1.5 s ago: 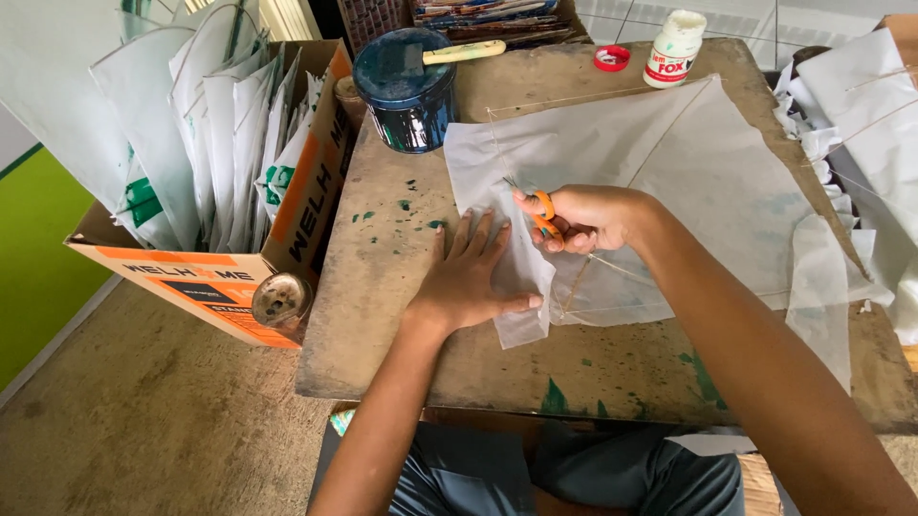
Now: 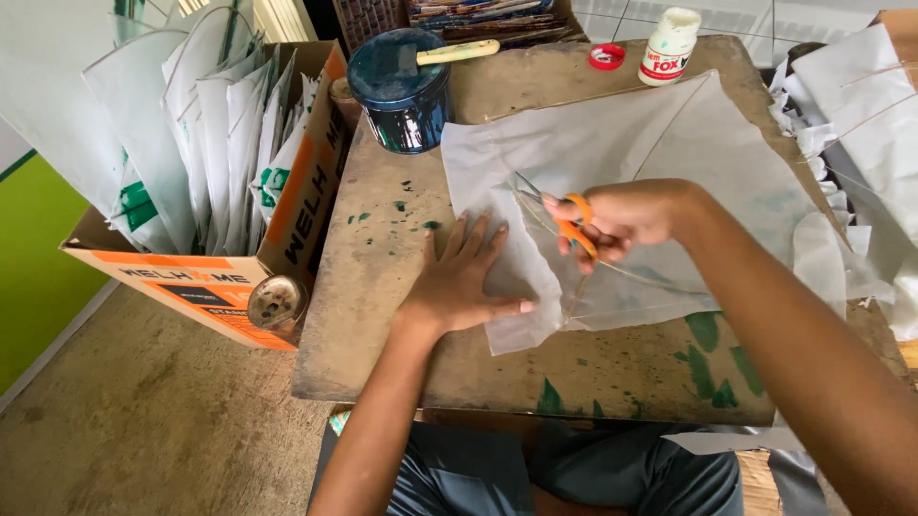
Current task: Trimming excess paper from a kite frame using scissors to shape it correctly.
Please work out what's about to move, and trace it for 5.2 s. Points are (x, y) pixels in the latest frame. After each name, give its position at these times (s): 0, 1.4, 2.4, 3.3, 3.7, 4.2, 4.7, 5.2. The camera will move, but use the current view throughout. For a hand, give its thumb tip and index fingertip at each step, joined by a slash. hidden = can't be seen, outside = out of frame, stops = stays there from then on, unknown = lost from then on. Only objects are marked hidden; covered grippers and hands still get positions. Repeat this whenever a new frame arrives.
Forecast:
orange-handled scissors: (559, 215) (662, 218) (592, 256) (594, 265) (574, 257) (577, 260) (567, 257) (577, 261)
white paper kite with bamboo frame: (645, 179) (665, 234) (665, 228) (668, 228) (660, 226) (656, 224) stops
left hand: (533, 306)/(504, 232) (546, 280)/(521, 228) (547, 292)/(527, 231) (545, 307)/(520, 234) (545, 313)/(524, 236) (540, 306)/(525, 237) (540, 303)/(517, 235) (528, 297)/(494, 227)
right hand: (547, 200)/(567, 249) (645, 261)/(621, 230) (596, 241)/(611, 296) (592, 254)/(614, 303) (567, 247)/(585, 294) (561, 254)/(589, 295) (555, 248)/(577, 293) (569, 255)/(589, 296)

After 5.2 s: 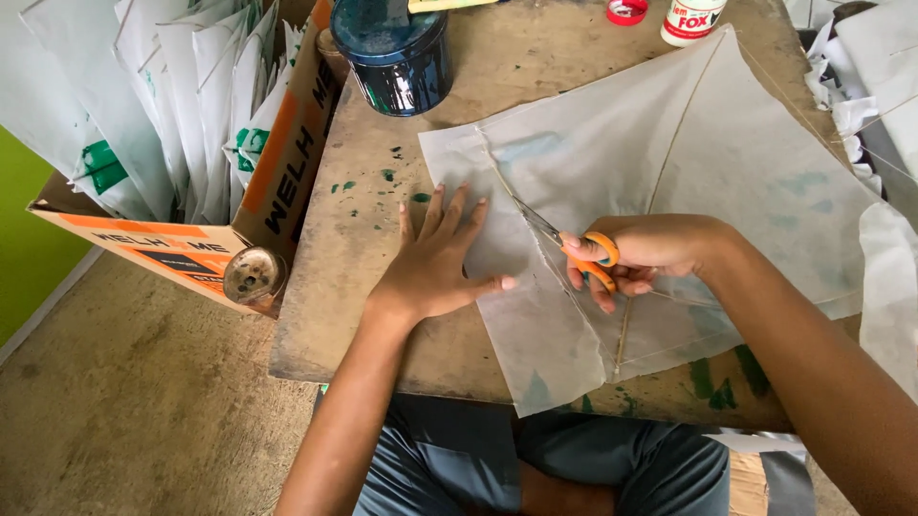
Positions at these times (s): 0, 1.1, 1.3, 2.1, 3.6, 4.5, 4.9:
orange-handled scissors: (569, 244) (547, 234) (542, 235) (540, 231) (537, 221) (567, 235) (594, 129)
left hand: (514, 281)/(482, 202) (525, 294)/(490, 210) (526, 291)/(491, 208) (525, 295)/(488, 209) (525, 298)/(490, 213) (487, 244)/(466, 198) (520, 274)/(489, 204)
right hand: (560, 237)/(581, 281) (526, 225)/(557, 272) (524, 231)/(555, 275) (520, 235)/(556, 278) (513, 221)/(553, 261) (573, 226)/(584, 273) (611, 125)/(556, 150)

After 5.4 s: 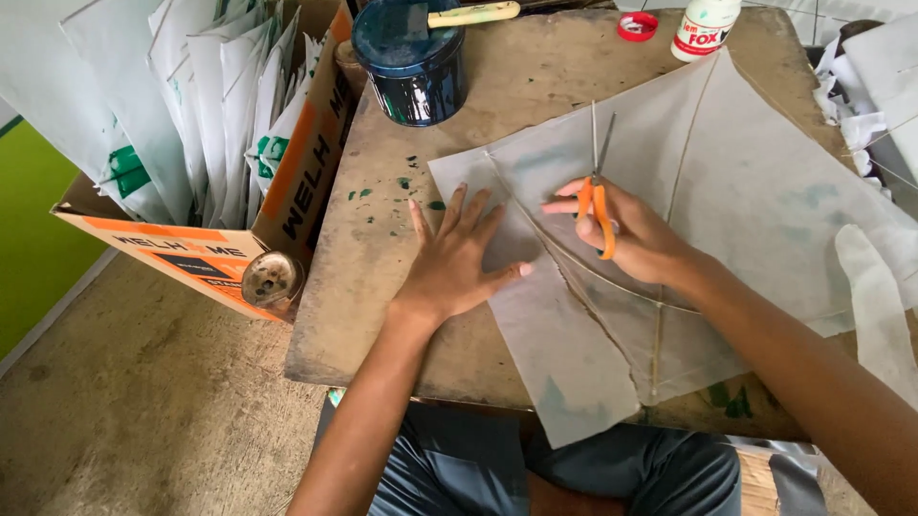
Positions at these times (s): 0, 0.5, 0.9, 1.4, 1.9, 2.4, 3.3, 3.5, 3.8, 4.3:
orange-handled scissors: (597, 186) (645, 198) (622, 194) (584, 231) (635, 284) (636, 282) (635, 283) (636, 283) (652, 290) (613, 276)
white paper kite with bamboo frame: (673, 226) (711, 226) (701, 235) stops
left hand: (529, 267)/(499, 213) (556, 283)/(531, 223) (564, 287)/(541, 226) (567, 296)/(538, 226) (566, 295)/(533, 228) (560, 297)/(526, 224) (542, 282)/(521, 223) (535, 273)/(523, 225) (529, 268)/(531, 225) (547, 293)/(523, 220)
right hand: (575, 217)/(563, 193) (634, 244)/(607, 211) (612, 238)/(588, 207) (573, 267)/(568, 279) (636, 273)/(651, 330) (639, 278)/(658, 341) (639, 279)/(654, 337) (635, 281)/(660, 343) (653, 285)/(682, 344) (614, 270)/(637, 328)

